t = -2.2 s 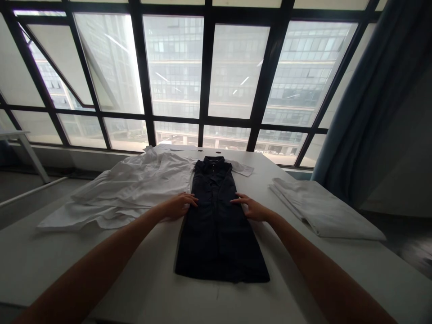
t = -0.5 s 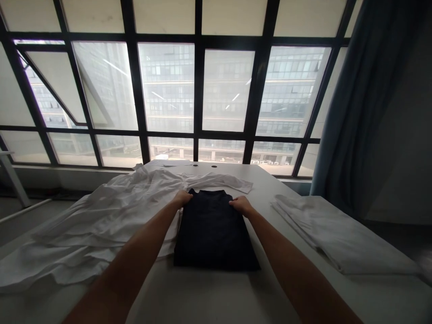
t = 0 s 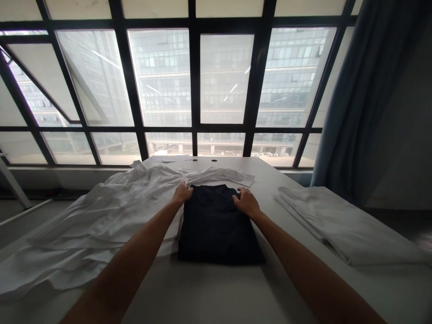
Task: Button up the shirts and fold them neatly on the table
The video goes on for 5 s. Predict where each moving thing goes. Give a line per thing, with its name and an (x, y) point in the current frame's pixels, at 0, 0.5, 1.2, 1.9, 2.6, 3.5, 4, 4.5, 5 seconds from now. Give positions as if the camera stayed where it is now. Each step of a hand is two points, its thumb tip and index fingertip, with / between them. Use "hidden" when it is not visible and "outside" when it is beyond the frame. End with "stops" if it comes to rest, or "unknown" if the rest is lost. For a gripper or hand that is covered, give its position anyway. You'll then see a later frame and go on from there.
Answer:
dark navy shirt: (217, 224) (217, 223) (217, 227) (219, 227) (234, 243) (230, 245) (231, 245) (231, 246) (243, 257)
left hand: (195, 188)/(193, 183) (219, 244)/(220, 227) (202, 210)/(193, 201) (216, 216)/(209, 203) (228, 244)/(229, 237) (218, 243)/(220, 226) (209, 230)/(206, 219) (203, 219)/(196, 217) (214, 262)/(203, 268)
right hand: (234, 196)/(237, 189) (217, 235)/(217, 220) (223, 214)/(234, 206) (231, 199)/(239, 190) (267, 221)/(268, 211) (226, 202)/(226, 195) (251, 210)/(253, 203) (263, 233)/(279, 250) (251, 203)/(255, 205)

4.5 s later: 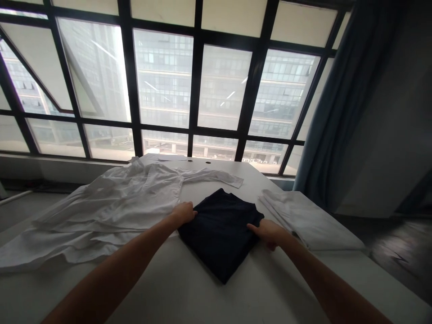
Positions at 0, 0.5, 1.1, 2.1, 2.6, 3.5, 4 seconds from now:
dark navy shirt: (221, 231) (230, 238) (226, 236) (278, 226) (312, 219) stops
white button-up shirt: (115, 205) (115, 205) (115, 205) (115, 205) (115, 205) (123, 208) (126, 206)
left hand: (198, 211)/(191, 210) (207, 243)/(197, 248) (205, 211)/(199, 201) (203, 212)/(198, 204) (189, 210)/(186, 203) (174, 213)/(172, 211) (176, 205)/(171, 208)
right hand: (247, 224)/(259, 238) (239, 200)/(242, 202) (237, 212)/(244, 213) unknown

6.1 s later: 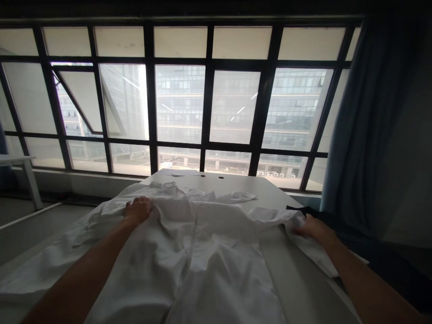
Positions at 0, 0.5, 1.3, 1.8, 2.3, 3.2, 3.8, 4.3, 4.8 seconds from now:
white button-up shirt: (196, 261) (197, 258) (195, 257) (215, 272) (219, 258) (215, 256) (219, 255) (219, 250) (220, 251)
left hand: (150, 207)/(148, 200) (151, 192)/(146, 194) (137, 185)/(133, 178) unknown

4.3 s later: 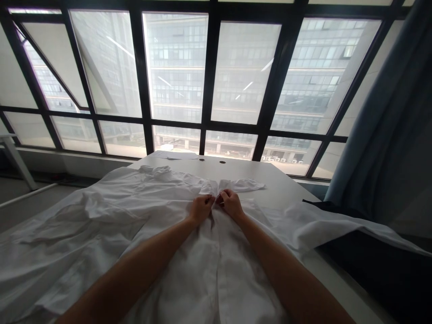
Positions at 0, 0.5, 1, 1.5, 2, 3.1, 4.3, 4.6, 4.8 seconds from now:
right hand: (220, 190)/(220, 196) (215, 200)/(217, 199) (215, 202)/(217, 201) (216, 202)/(218, 202) (217, 202)/(219, 198) (218, 204)/(214, 200) (214, 205)/(217, 205) (219, 205)/(217, 205) (221, 205)/(216, 204)

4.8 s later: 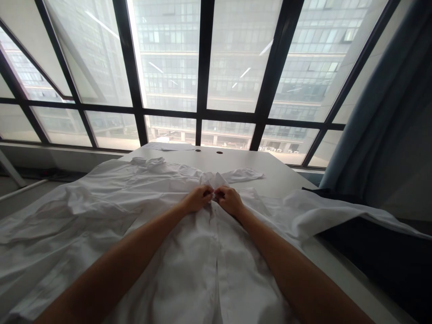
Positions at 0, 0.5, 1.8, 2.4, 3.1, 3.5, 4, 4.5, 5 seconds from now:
white button-up shirt: (216, 251) (216, 251) (217, 253) (216, 260) (216, 264) (216, 265) stops
left hand: (212, 196)/(214, 195) (212, 197)/(212, 196) (215, 207)/(213, 209) (219, 209)/(213, 217) (216, 210)/(218, 217) (215, 210)/(217, 215) (217, 209)/(218, 219) (215, 209)/(217, 214) (214, 210)/(217, 214)
right hand: (219, 196)/(214, 195) (217, 197)/(215, 198) (217, 203)/(222, 204) (219, 202)/(221, 209) (221, 206)/(223, 212) (219, 208)/(220, 211) (217, 213)/(220, 211) (215, 213)/(218, 211) (217, 212)/(222, 211)

